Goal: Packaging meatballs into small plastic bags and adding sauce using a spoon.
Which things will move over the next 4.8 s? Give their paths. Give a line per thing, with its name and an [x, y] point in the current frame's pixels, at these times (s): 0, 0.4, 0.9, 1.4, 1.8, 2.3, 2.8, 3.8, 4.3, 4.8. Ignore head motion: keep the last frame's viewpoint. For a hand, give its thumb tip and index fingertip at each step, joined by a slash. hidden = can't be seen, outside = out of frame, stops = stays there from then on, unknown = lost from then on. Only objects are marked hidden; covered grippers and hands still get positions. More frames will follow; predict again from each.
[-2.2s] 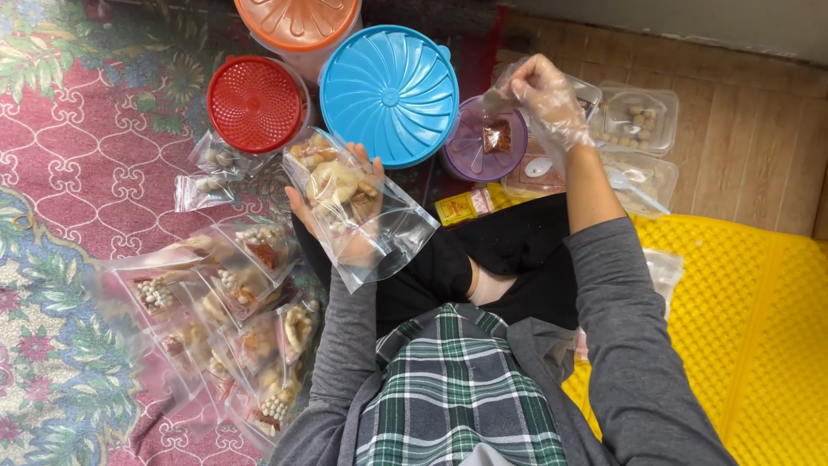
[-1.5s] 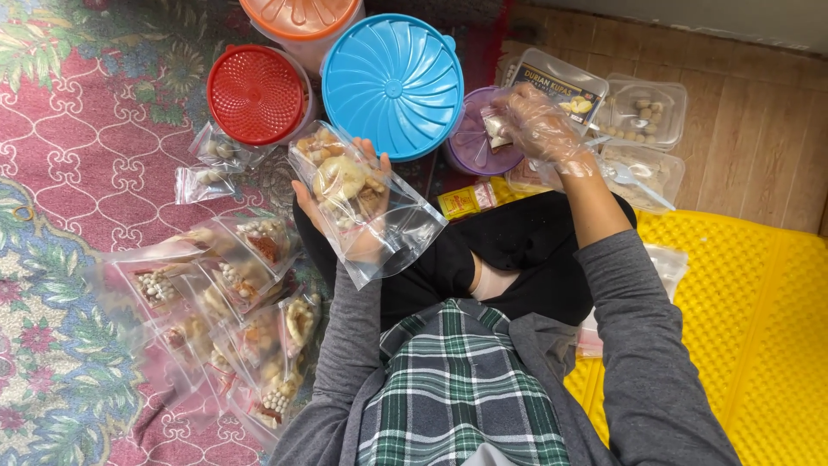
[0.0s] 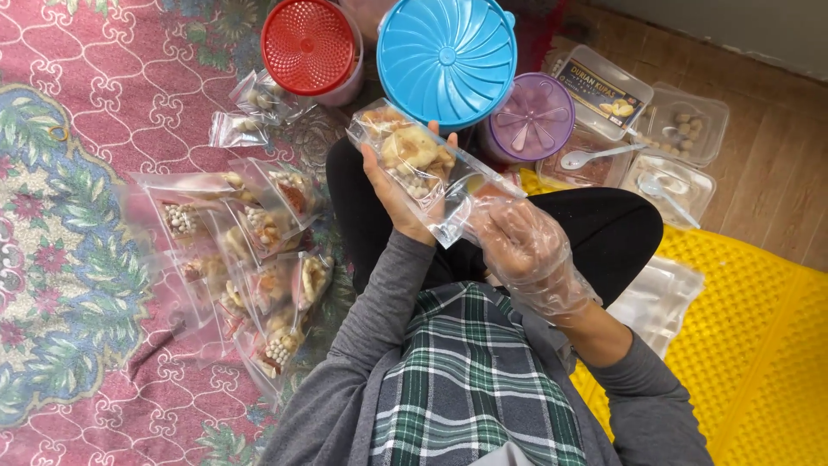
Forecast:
large clear zip pouch of food: [427, 168] [415, 169] [427, 168] [427, 166] [438, 170] [439, 167] [436, 165] [449, 168] [547, 191] [513, 244]
small sachet of red chili: [485, 194] [464, 199] [463, 199] [447, 171] [462, 172] [460, 167] [462, 172] [458, 171] hidden hidden
left hand: [364, 147]/[398, 123] [351, 148]/[378, 117] [360, 143]/[400, 110] [360, 143]/[409, 115] [375, 139]/[427, 114] [373, 139]/[417, 110] [376, 138]/[428, 112] [383, 136]/[437, 118] [485, 233]/[444, 162] [525, 259]/[524, 216]
right hand: [471, 211]/[479, 217] [454, 249]/[449, 235] [492, 257]/[471, 234] [495, 252]/[468, 229] [480, 235]/[456, 216] [495, 241]/[466, 221] [474, 212]/[463, 177] [473, 239]/[467, 221] [582, 186]/[563, 187] [552, 221]/[553, 199]

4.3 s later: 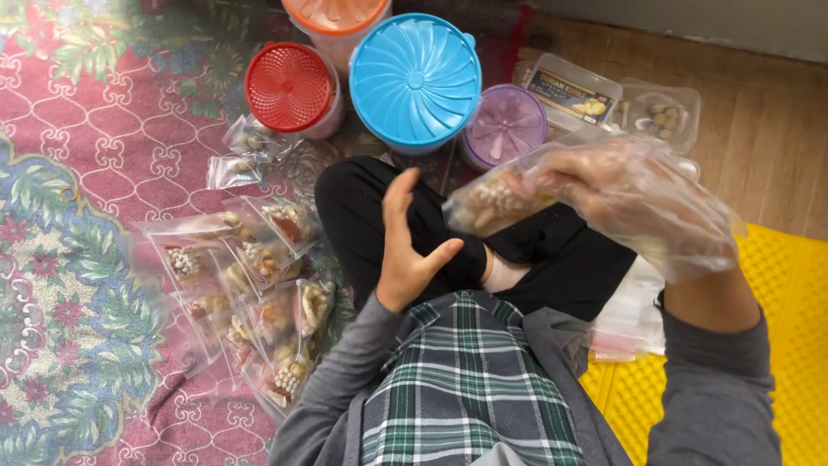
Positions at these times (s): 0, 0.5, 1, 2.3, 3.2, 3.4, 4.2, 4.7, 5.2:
large clear zip pouch of food: [511, 192] [489, 246] [478, 257] [478, 224] [481, 235] [482, 239] [483, 235] [492, 224] [478, 226]
left hand: [460, 239]/[414, 176] [506, 259]/[502, 218] [490, 261]/[492, 217] [476, 199]/[475, 192] [493, 222]/[494, 210] [501, 227]/[500, 214] [481, 211]/[480, 210] [482, 212]/[481, 215] [466, 198]/[468, 210]
right hand: [542, 183]/[527, 186] [520, 220]/[520, 199] [500, 248]/[493, 242] [510, 199]/[518, 207] [507, 217]/[514, 220] [490, 226]/[501, 222] [505, 224]/[513, 227] [509, 229]/[513, 201] [493, 223]/[500, 227]

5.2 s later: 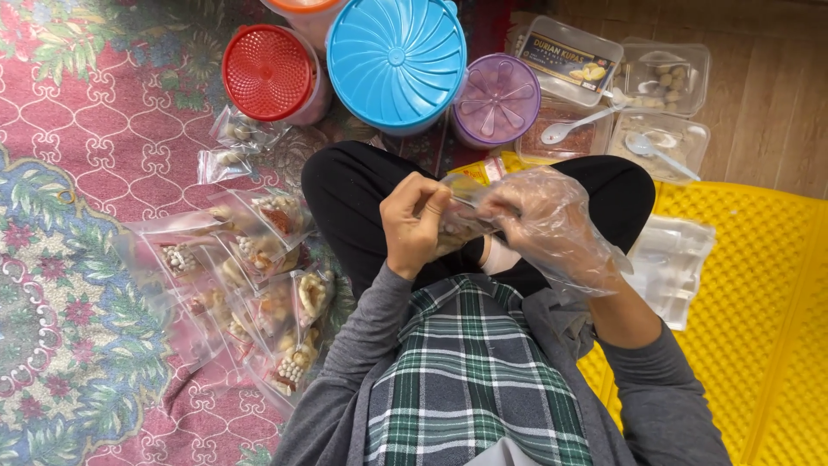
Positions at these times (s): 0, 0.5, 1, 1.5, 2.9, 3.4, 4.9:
large clear zip pouch of food: [463, 214] [476, 212] [475, 174] [441, 198] [201, 382] [232, 379] [232, 379]
left hand: [447, 186]/[450, 198] [451, 202]/[460, 172] [476, 216]/[437, 158] [412, 184]/[413, 161] [162, 441]/[163, 438] [170, 446]/[182, 429] [145, 432]/[110, 445]
right hand: [478, 210]/[486, 214] [511, 186]/[510, 201] [457, 226]/[481, 179] [447, 254]/[458, 208] [460, 223]/[456, 193] [461, 225]/[455, 200] [517, 211]/[513, 189]

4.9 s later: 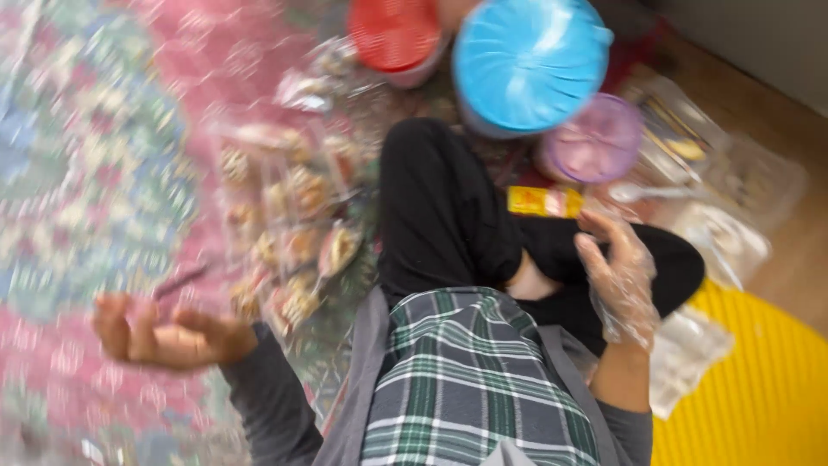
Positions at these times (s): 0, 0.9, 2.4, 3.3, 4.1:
yellow-labelled pack of small plastic bags: [543, 201] [554, 200] [544, 205] [538, 185] [552, 182]
small clear plastic bag: hidden [675, 258] [645, 229] [512, 173] [566, 248]
left hand: [180, 308]/[144, 308] [541, 216]/[548, 189] [544, 225]/[560, 188] [507, 182]/[493, 157] [561, 251]/[566, 248]
right hand: [581, 236]/[584, 214] [656, 272]/[662, 254] [664, 245]/[662, 262] [550, 201]/[580, 175] [562, 258]/[560, 256]

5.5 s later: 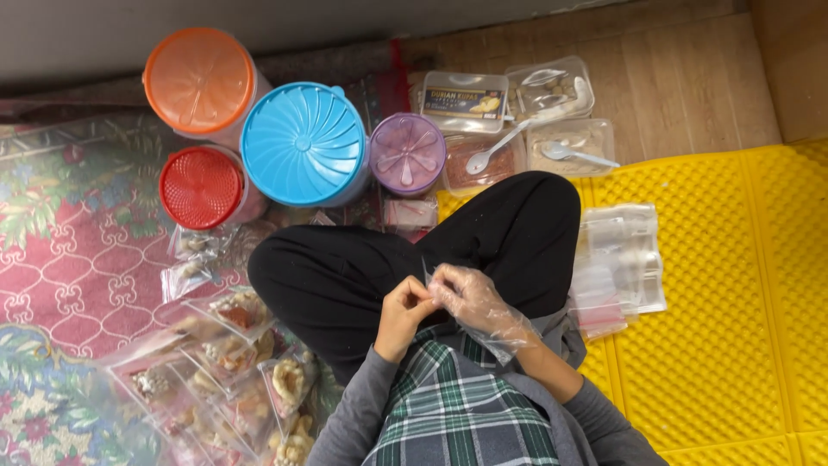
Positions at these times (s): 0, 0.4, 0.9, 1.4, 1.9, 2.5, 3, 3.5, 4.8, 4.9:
small clear plastic bag: [428, 278] [434, 279] [440, 276] [430, 276] [435, 237] [465, 214] [450, 222] [401, 214] [421, 207] [421, 205]
clear rectangular container lid: [484, 159] [484, 159] [484, 159] [484, 159] [484, 159] [484, 159] [484, 159] [484, 155] [589, 133] [584, 132]
left hand: [441, 299]/[432, 298] [435, 299]/[430, 298] [434, 290]/[432, 291] [435, 296]/[428, 303] [433, 248]/[427, 262] [475, 232]/[469, 198] [460, 236]/[455, 209] [407, 219]/[400, 199] [432, 213]/[427, 194] [433, 212]/[428, 194]
right hand: [429, 288]/[435, 292] [432, 295]/[438, 299] [436, 283]/[444, 291] [440, 293]/[442, 291] [439, 242]/[442, 241] [465, 217]/[462, 211] [443, 225]/[450, 219] [526, 143]/[526, 136] [560, 122]/[559, 119] [532, 130]/[526, 125]

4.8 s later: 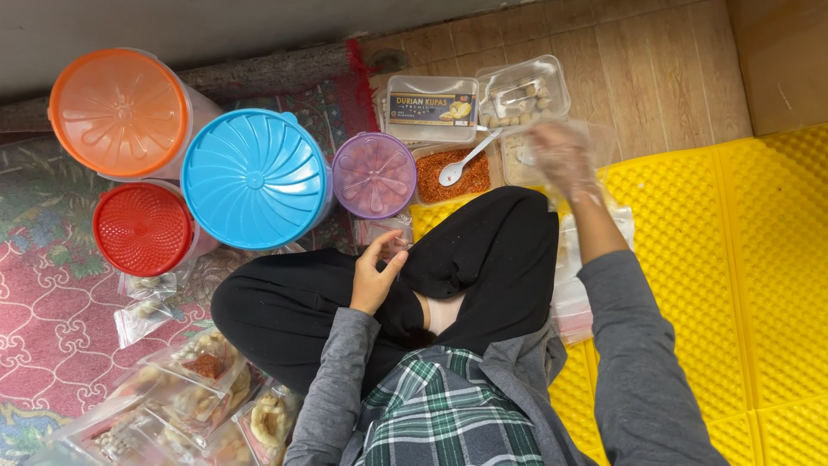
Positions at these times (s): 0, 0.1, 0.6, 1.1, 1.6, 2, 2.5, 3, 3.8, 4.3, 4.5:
small clear plastic bag: [395, 246] [394, 244] [393, 247] [393, 246] [388, 241] [389, 244] [385, 240] [386, 240] [440, 204] [464, 172] [467, 169]
white plastic spoon: [467, 159] [467, 159] [466, 167] [470, 180] [459, 169] [442, 162] [441, 153] [444, 149] [486, 146] [514, 142] [512, 138]
left hand: [407, 253]/[401, 230] [408, 252]/[401, 230] [407, 252]/[400, 230] [406, 250]/[399, 229] [378, 241]/[383, 223] [395, 251]/[392, 225] [390, 245]/[389, 224] [390, 244]/[389, 223] [453, 213]/[441, 189] [478, 177]/[459, 152] [482, 171]/[462, 146]
right hand: [536, 135]/[535, 132] [508, 142]/[501, 136] [490, 148]/[488, 145] [482, 178]/[491, 167] [474, 163]/[482, 160] [438, 159]/[443, 160] [444, 149]/[448, 145] [463, 132]/[453, 132] [518, 124]/[505, 126] [552, 117]/[537, 123] [552, 114]/[536, 120]

